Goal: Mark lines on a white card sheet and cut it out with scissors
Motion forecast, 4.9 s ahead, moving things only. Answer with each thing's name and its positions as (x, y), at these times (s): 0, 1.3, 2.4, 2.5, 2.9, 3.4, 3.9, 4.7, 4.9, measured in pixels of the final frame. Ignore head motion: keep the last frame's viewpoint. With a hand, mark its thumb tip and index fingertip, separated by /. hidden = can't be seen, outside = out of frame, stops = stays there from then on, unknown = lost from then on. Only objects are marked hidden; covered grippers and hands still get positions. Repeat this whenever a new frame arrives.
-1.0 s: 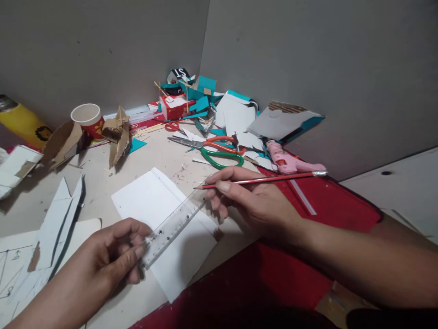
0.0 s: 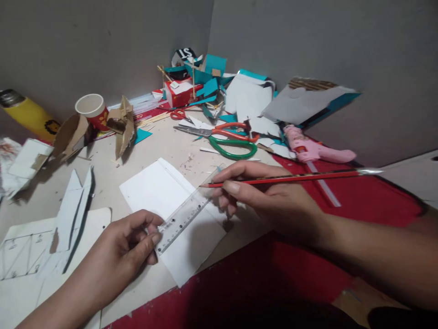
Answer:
red pencil: (287, 179) (290, 183) (276, 236) (276, 238) (275, 241) (320, 207) (334, 209) (282, 250) (274, 255)
left hand: (161, 231)/(162, 231) (162, 232)/(166, 233) (160, 233)/(167, 232) (160, 233)/(167, 232) (159, 234)/(168, 230) (160, 234)/(166, 232) (159, 234)/(165, 232) (160, 233)/(171, 225) (159, 234)/(171, 225)
right hand: (218, 185)/(213, 186) (218, 188)/(212, 189) (212, 233)/(198, 235) (213, 237)/(199, 236) (214, 238)/(199, 240) (257, 198)/(245, 190) (241, 201)/(232, 199) (216, 245)/(197, 249) (215, 252)/(193, 257)

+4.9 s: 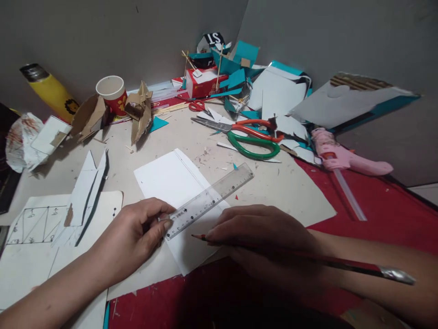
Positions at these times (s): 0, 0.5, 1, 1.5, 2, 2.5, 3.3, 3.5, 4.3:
red pencil: (300, 257) (279, 276) (245, 264) (241, 266) (239, 265) (239, 265) (239, 263) (237, 262) (255, 220)
clear plastic ruler: (207, 200) (205, 202) (198, 207) (196, 210) (196, 209) (196, 210) stops
left hand: (170, 221)/(181, 214) (170, 221)/(177, 223) (167, 225)/(177, 226) (166, 225)/(175, 230) (166, 225)/(176, 229) (166, 226)/(176, 231) (166, 226)/(175, 231) (166, 226)/(177, 229) (159, 217)/(163, 210)
right hand: (229, 246)/(208, 247) (210, 257)/(194, 263) (197, 251)/(186, 258) (195, 251)/(185, 257) (194, 248)/(182, 255) (192, 250)/(185, 259) (193, 249)/(187, 260) (193, 249)/(184, 257) (212, 225)/(201, 187)

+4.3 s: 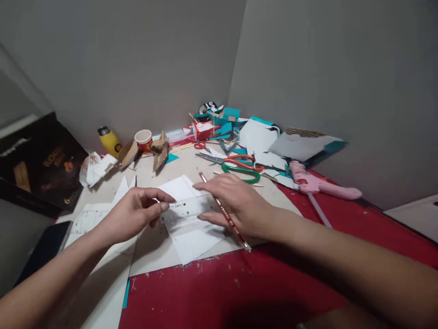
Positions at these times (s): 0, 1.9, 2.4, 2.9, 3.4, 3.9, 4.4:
red pencil: (224, 212) hidden hidden hidden (217, 178) (219, 182) (228, 171)
clear plastic ruler: (192, 207) hidden hidden hidden (221, 200) (222, 204) (226, 189)
white card sheet: (190, 218) hidden hidden (189, 223) (197, 234) (196, 232) (196, 209)

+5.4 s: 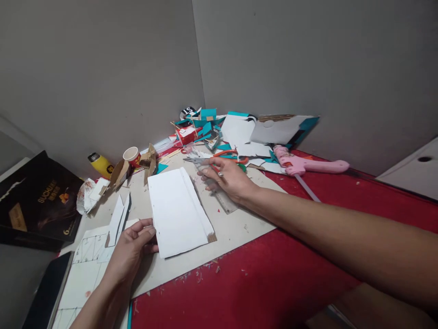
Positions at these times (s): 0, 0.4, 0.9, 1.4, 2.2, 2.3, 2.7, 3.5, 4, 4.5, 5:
red pencil: (215, 169) (211, 183) (206, 204) (211, 203) (222, 203) (221, 207) (216, 203) (226, 218) (245, 169) (227, 196) (227, 190)
clear plastic ruler: (215, 185) (199, 193) (193, 220) (193, 209) (199, 222) (192, 219) (190, 221) (184, 224) (206, 189) (202, 222) (176, 212)
white card sheet: (178, 211) (189, 223) stops
left hand: (159, 226)/(159, 224) (155, 227)/(151, 238) (189, 229)/(184, 234) (172, 207)/(179, 217) (174, 204)/(177, 208) (166, 201)/(169, 204) (168, 208)/(172, 209) (147, 203)/(150, 206) (227, 323)/outside (178, 209)/(180, 210) (156, 197)/(152, 193)
right hand: (198, 171)/(199, 165) (191, 184)/(185, 178) (184, 207)/(175, 202) (187, 201)/(182, 196) (185, 202)/(186, 210) (184, 205)/(182, 209) (183, 207)/(187, 217) (184, 216)/(199, 229) (193, 170)/(203, 183) (188, 196)/(192, 201) (190, 190)/(195, 195)

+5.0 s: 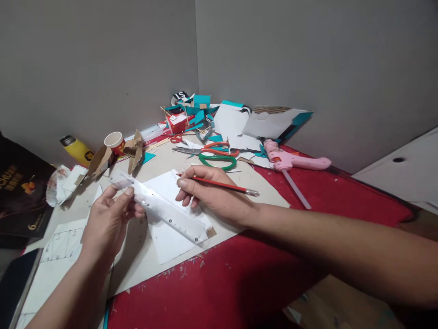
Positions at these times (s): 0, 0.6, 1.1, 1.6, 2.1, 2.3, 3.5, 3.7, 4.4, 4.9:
red pencil: (217, 184) (208, 195) (212, 193) (195, 194) (195, 194) (194, 194) (195, 198) (209, 201) (224, 210) (226, 207)
clear plastic ruler: (161, 207) (164, 205) (163, 214) (128, 246) (150, 234) (143, 237) (163, 191) (167, 204) (182, 218) (183, 219)
left hand: (139, 190)/(134, 186) (131, 187)/(125, 175) (123, 186)/(127, 185) (130, 189)/(131, 193) (130, 189)/(135, 192) (130, 190)/(135, 191) (132, 194)/(133, 195) (138, 207)/(138, 206) (158, 226)/(160, 227) (158, 226)/(161, 226)
right hand: (177, 183)/(182, 189) (175, 204)/(174, 203) (174, 196)/(179, 202) (183, 190)/(178, 184) (183, 192)/(179, 184) (183, 193)/(179, 184) (182, 200)/(172, 183) (193, 204)/(178, 191) (207, 207)/(195, 203) (209, 204)/(197, 201)

